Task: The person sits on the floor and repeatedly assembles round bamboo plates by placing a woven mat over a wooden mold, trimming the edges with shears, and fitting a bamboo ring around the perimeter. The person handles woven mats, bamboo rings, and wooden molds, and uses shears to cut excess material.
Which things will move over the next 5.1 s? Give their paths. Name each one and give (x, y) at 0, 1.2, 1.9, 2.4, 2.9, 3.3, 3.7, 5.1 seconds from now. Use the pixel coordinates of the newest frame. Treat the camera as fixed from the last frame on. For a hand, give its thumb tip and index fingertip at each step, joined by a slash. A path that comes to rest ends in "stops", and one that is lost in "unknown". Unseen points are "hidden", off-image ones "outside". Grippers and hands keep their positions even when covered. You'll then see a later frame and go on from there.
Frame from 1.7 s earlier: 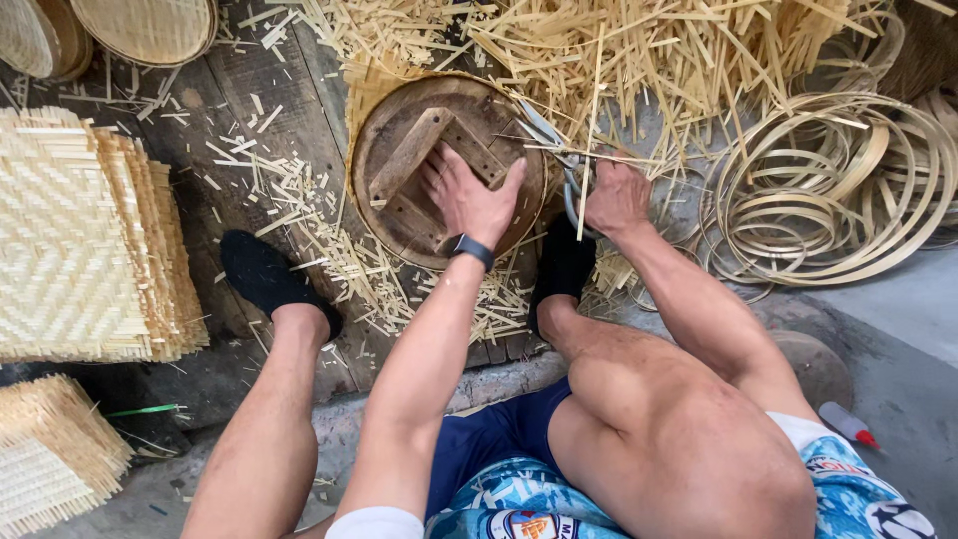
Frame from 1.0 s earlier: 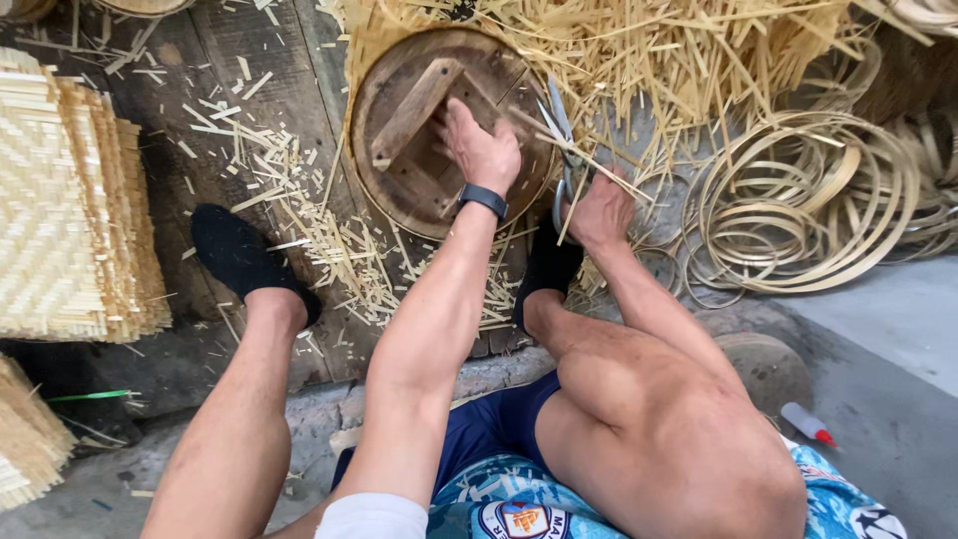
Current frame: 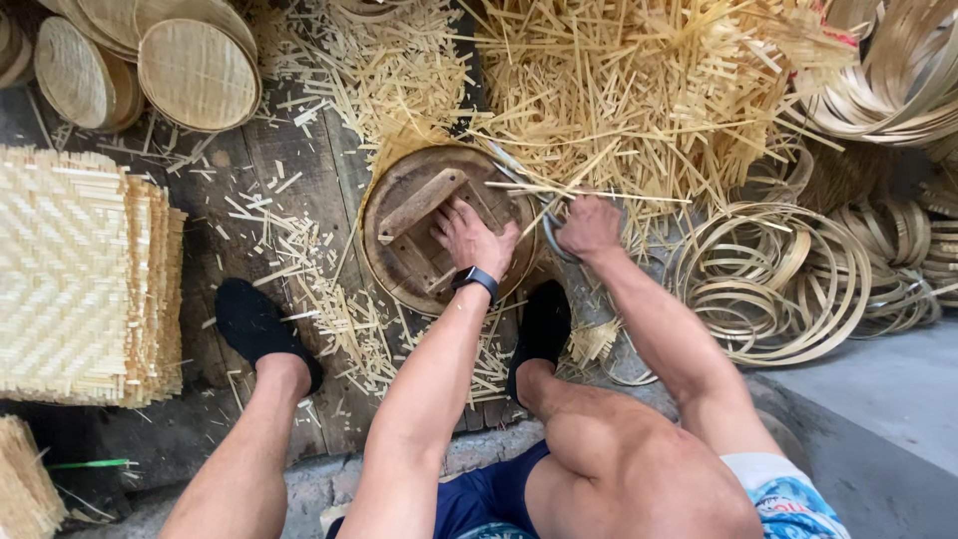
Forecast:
round wooden mold: (448, 228) (453, 230) (448, 235) (446, 238) (434, 228) (452, 231) (465, 241) (456, 228)
metal shears: (539, 207) (536, 206) (560, 204) (549, 199) (567, 189) (594, 204) stops
left hand: (512, 229)/(452, 200) (500, 274)/(475, 211) (471, 303)/(483, 237) (505, 262)/(446, 207) (499, 269)/(464, 199) (477, 160)/(467, 142) (502, 172)/(490, 161) (426, 303)/(419, 301)
right hand: (563, 220)/(581, 227) (540, 195)/(576, 180) (567, 193)/(580, 181) (556, 210)/(578, 200) (580, 192)/(586, 187) (579, 246)/(600, 224) (530, 227)/(538, 233) (537, 253)/(541, 255)

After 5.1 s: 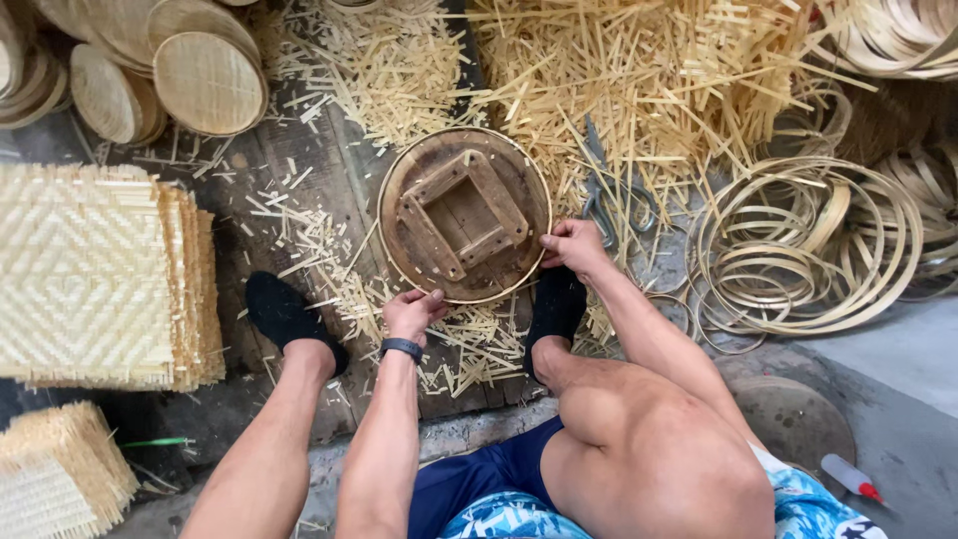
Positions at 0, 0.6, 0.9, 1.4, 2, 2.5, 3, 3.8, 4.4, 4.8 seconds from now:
round wooden mold: (463, 214) (461, 197) (499, 229) (555, 223) (437, 213) (362, 223) (362, 223) (362, 223) (362, 223) hidden
round woven bamboo plate: (463, 216) (447, 165) (451, 173) hidden hidden hidden hidden hidden hidden hidden
square woven bamboo mat: (75, 277) (75, 277) (75, 277) (75, 277) (58, 284) (87, 317) (20, 381) (422, 215) (478, 218) (425, 203)
left hand: (437, 290)/(430, 290) (433, 260)/(410, 246) (398, 220)/(395, 191) unknown
right hand: (545, 237)/(549, 239) (469, 204)/(474, 176) (569, 208)/(542, 188) (633, 235)/(613, 208) (546, 184)/(511, 168) (498, 222)/(478, 220) (516, 222)/(510, 240) (483, 195)/(510, 169) (430, 268)/(424, 210) (435, 264)/(430, 209)

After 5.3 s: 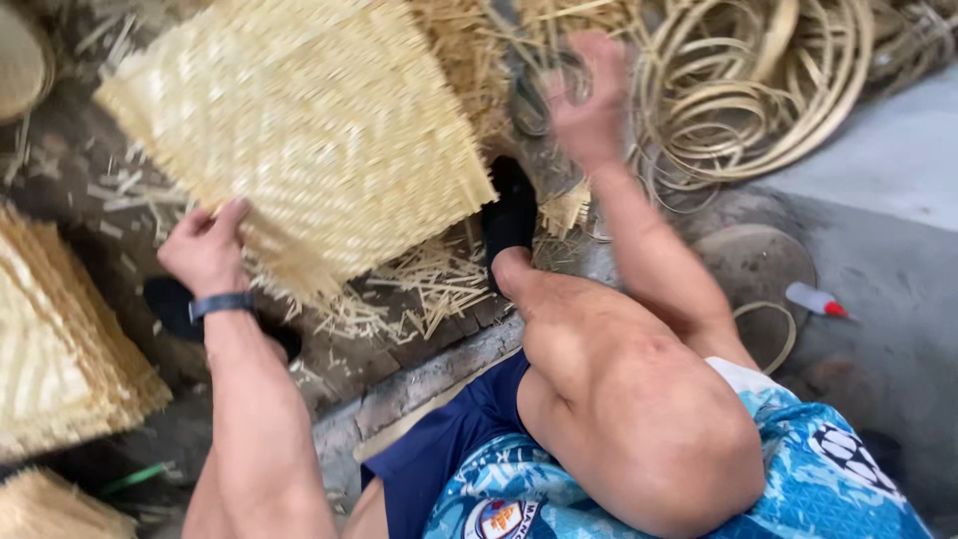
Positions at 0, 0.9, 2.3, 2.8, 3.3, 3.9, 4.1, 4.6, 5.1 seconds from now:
square woven bamboo mat: (299, 135) (301, 171) stops
bamboo ring: hidden outside (446, 355) (244, 181) (278, 246) (291, 165) (306, 160) (311, 152) (313, 172)
left hand: (239, 206)/(227, 211) (187, 191)/(98, 179) (203, 295)/(313, 294) (71, 329)/(105, 305) (25, 284)/(90, 295) (198, 224)/(179, 215) (193, 216)/(179, 214) (207, 212)/(197, 208) (228, 225)/(215, 220)
right hand: (552, 83)/(575, 52) (936, 92)/(916, 87) (318, 283)/(333, 217) (506, 47)/(456, 17) (391, 94)/(363, 76) (380, 78)/(387, 75) (416, 71)/(422, 59) (426, 70)/(429, 64) (391, 90)/(393, 86)

